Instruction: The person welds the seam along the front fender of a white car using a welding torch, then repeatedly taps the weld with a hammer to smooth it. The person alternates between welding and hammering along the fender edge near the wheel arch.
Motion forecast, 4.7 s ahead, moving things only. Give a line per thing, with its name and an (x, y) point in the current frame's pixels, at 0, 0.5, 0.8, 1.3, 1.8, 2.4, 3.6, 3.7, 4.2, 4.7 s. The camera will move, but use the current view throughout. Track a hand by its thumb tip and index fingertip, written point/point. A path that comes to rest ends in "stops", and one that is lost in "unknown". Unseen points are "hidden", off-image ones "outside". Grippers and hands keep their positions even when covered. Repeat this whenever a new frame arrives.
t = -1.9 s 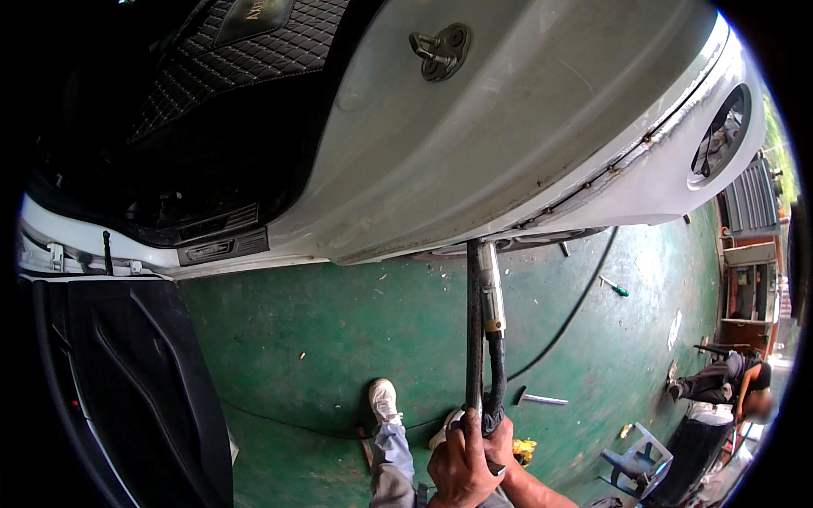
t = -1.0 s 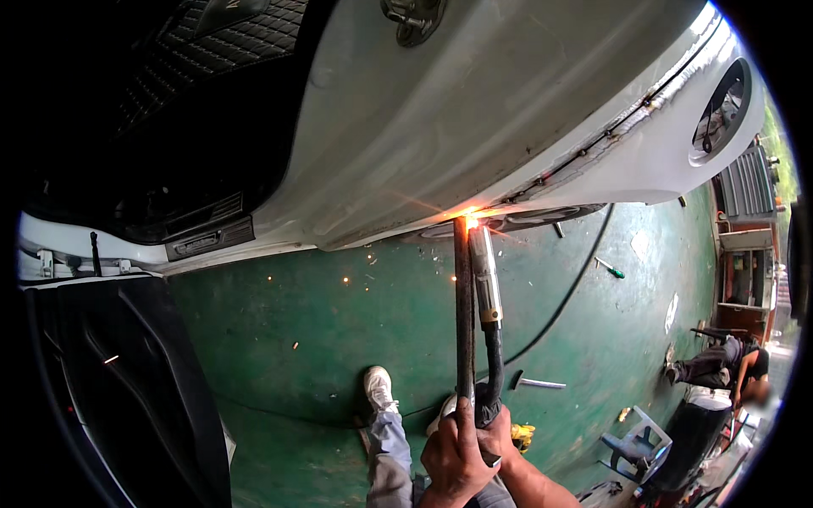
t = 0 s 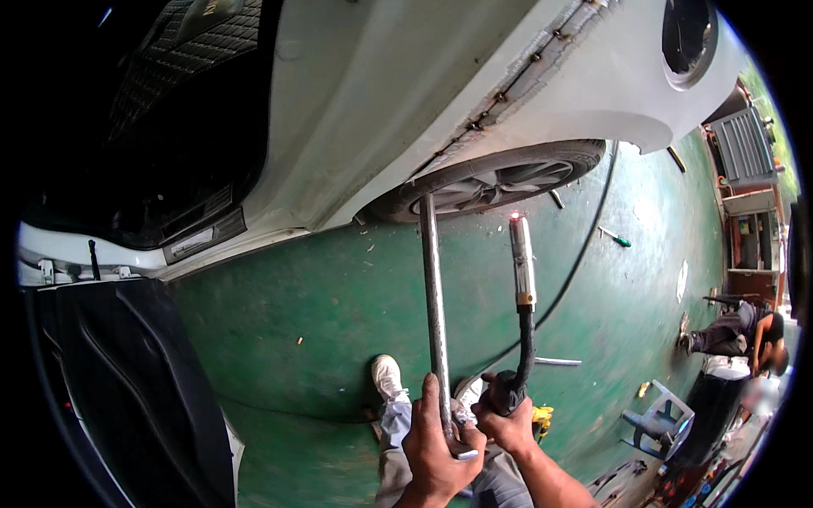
red and black welding torch: (526, 356) (492, 294) (487, 266) (482, 294) stops
steel hammer with metal handle: (436, 324) (410, 343) (407, 331) (408, 329) (490, 234) (474, 204) (447, 214) (435, 201) (443, 221) (397, 312)
left hand: (468, 421)/(429, 376) (425, 382)/(415, 365) (413, 355)/(401, 340) (403, 331)/(390, 323) (364, 149)/(335, 113) (371, 157)/(347, 114) (371, 159)/(344, 116) (371, 159)/(345, 117) (365, 153)/(339, 114) (389, 307)/(385, 295)
right hand: (475, 409)/(484, 384) (469, 298)/(473, 300) (470, 260)/(471, 267) (421, 309)/(418, 284) (481, 255)/(473, 248) (452, 219)/(450, 202) (439, 227)/(436, 216) (433, 220)/(430, 212) (438, 243)/(450, 236) (410, 315)/(421, 301)

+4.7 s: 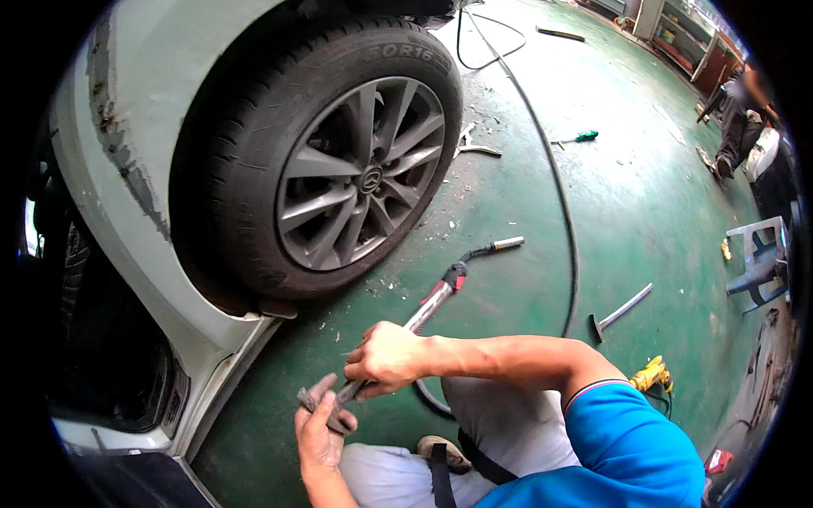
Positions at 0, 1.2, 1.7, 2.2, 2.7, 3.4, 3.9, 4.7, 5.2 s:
red and black welding torch: (456, 272) (549, 270) (679, 332) (675, 336) (667, 338) (557, 306) (463, 272) (536, 249) (563, 270)
steel hammer with metal handle: (346, 394) (360, 449) (190, 402) (202, 351) (217, 355) (222, 329) (245, 310) (255, 335) (251, 337)
left hand: (324, 393)/(329, 380) (373, 502)/(373, 485) outside/(200, 485) outside/(209, 453) outside/(227, 453) (336, 498)/(225, 441) (366, 478)/(262, 433) (315, 500)/(320, 446) (318, 498)/(310, 439)
right hand: (366, 388)/(365, 365) (541, 380)/(546, 334) (619, 462)/(625, 387) (627, 463)/(624, 399) (618, 466)/(612, 403) (516, 466)/(512, 386) (440, 433)/(437, 372) (499, 443)/(491, 374) (528, 444)/(509, 373)

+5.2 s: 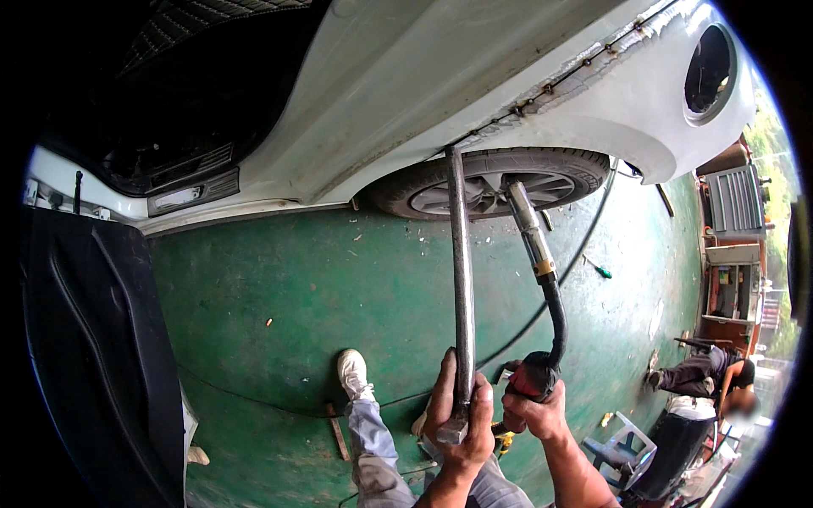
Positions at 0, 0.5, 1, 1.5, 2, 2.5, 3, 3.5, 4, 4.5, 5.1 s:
red and black welding torch: (554, 353) (543, 332) (528, 319) (544, 315) (553, 318) (558, 319) (557, 323) (553, 324) (562, 334) (551, 324) (551, 320)
steel hammer with metal handle: (464, 295) (473, 290) (474, 292) (483, 287) (482, 290) (485, 288) (485, 291) stops
left hand: (485, 385)/(451, 353) (498, 382)/(469, 358) (498, 388)/(467, 358) (509, 386)/(477, 358) (504, 389)/(474, 361) (501, 393)/(471, 364) (504, 397)/(473, 369) (499, 394)/(470, 369) (488, 393)/(458, 365) (492, 395)/(461, 368) (497, 399)/(469, 374)
right hand: (506, 399)/(511, 369) (496, 379)/(502, 357) (482, 371)/(490, 352) (496, 367)/(498, 343) (505, 374)/(507, 352) (509, 380)/(510, 353) (508, 381)/(511, 358) (503, 381)/(511, 367) (508, 387)/(514, 366) (502, 380)/(503, 357) (498, 382)/(499, 357)

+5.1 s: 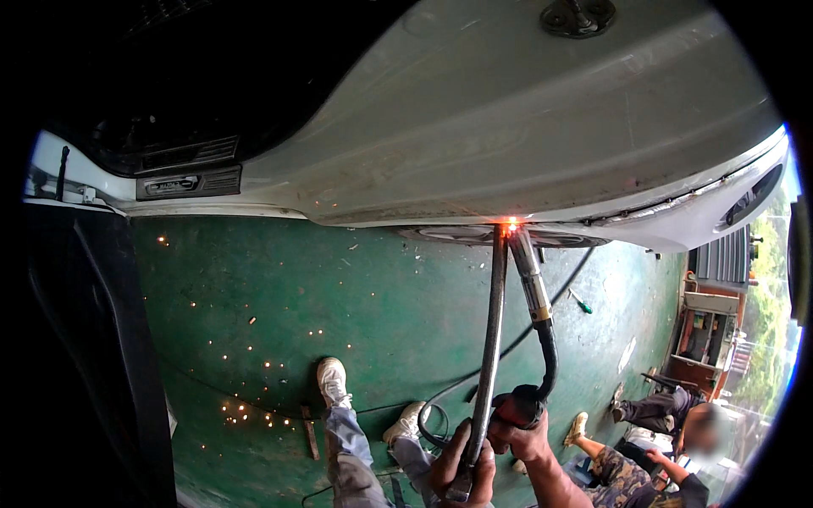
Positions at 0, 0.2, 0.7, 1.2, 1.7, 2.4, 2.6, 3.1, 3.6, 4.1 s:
red and black welding torch: (546, 381) (542, 383) (533, 386) (528, 407) (523, 410) (485, 307) (477, 294) stops
steel hammer with metal handle: (490, 356) (490, 355) (481, 362) (473, 356) (461, 357) (351, 353) (366, 341) (377, 335) (490, 335) (443, 374)
left hand: (492, 449)/(471, 427) (493, 448)/(470, 426) (488, 455)/(463, 422) (478, 450)/(451, 422) (465, 453)/(443, 422) (351, 392)/(337, 371) (354, 377)/(347, 353) (370, 357)/(358, 340) (451, 226)/(432, 177) (446, 191)/(460, 166)
right hand: (491, 429)/(494, 405) (485, 427)/(491, 410) (480, 423)/(487, 415) (481, 448)/(488, 438) (471, 446)/(481, 423) (461, 295)/(459, 305) (461, 282)/(462, 295) (432, 299)/(448, 284) (477, 352)/(484, 352) (435, 381)/(435, 384)

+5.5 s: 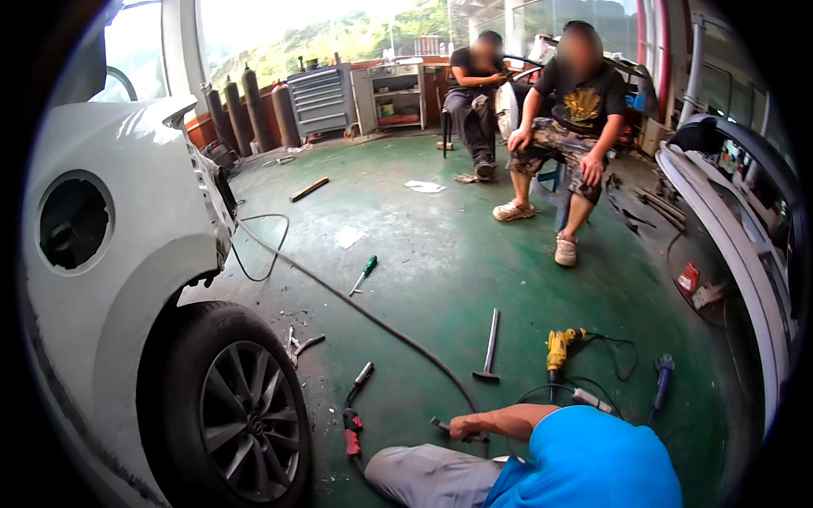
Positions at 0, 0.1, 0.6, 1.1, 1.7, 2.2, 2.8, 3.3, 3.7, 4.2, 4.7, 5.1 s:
steel hammer with metal handle: (455, 431) (467, 426) (513, 432) (525, 422) (463, 446) (468, 447) (457, 452) (510, 436) (411, 437) (204, 487) (200, 482) (209, 499)
right hand: (457, 441)/(463, 436) (459, 437)/(470, 436) (513, 450)/(525, 448) (526, 440)/(536, 435) (464, 462)/(470, 457) (469, 464)/(471, 460) (476, 458)/(479, 456) (500, 440)/(508, 440) (405, 446)/(393, 437) (206, 499)/(210, 494) (200, 502)/(204, 492) outside/(211, 497)

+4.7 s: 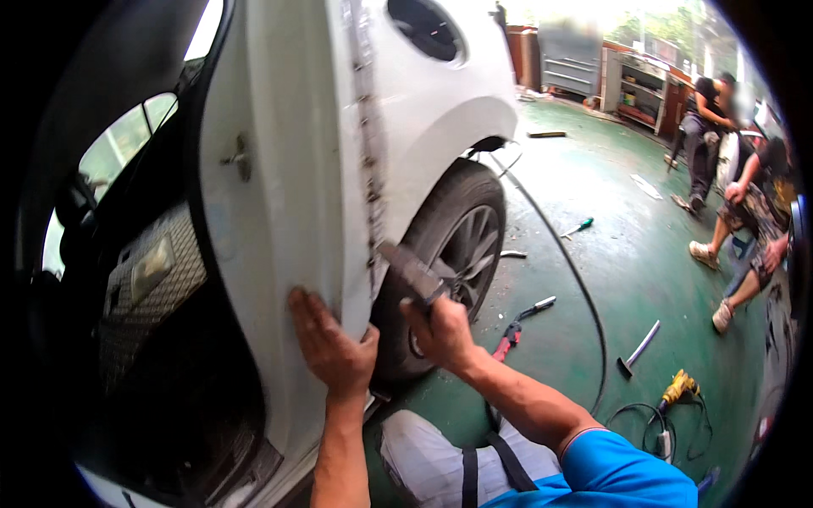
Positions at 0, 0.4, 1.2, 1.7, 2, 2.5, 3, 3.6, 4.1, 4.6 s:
steel hammer with metal handle: (426, 290) (419, 310) (425, 289) (411, 295) (423, 294) (415, 254) (420, 257) (421, 301) (421, 313) (406, 315)
left hand: (354, 322)/(312, 297) (371, 314)/(302, 298) (349, 324)/(305, 300) stops
right hand: (404, 309)/(418, 301) (415, 327)/(421, 309) (403, 304)/(416, 300) (397, 312)/(413, 304) (400, 308)/(418, 303) (398, 271)/(416, 268) (402, 276)/(413, 263) (395, 314)/(408, 306) (401, 327)/(413, 319) (397, 331)/(407, 316)

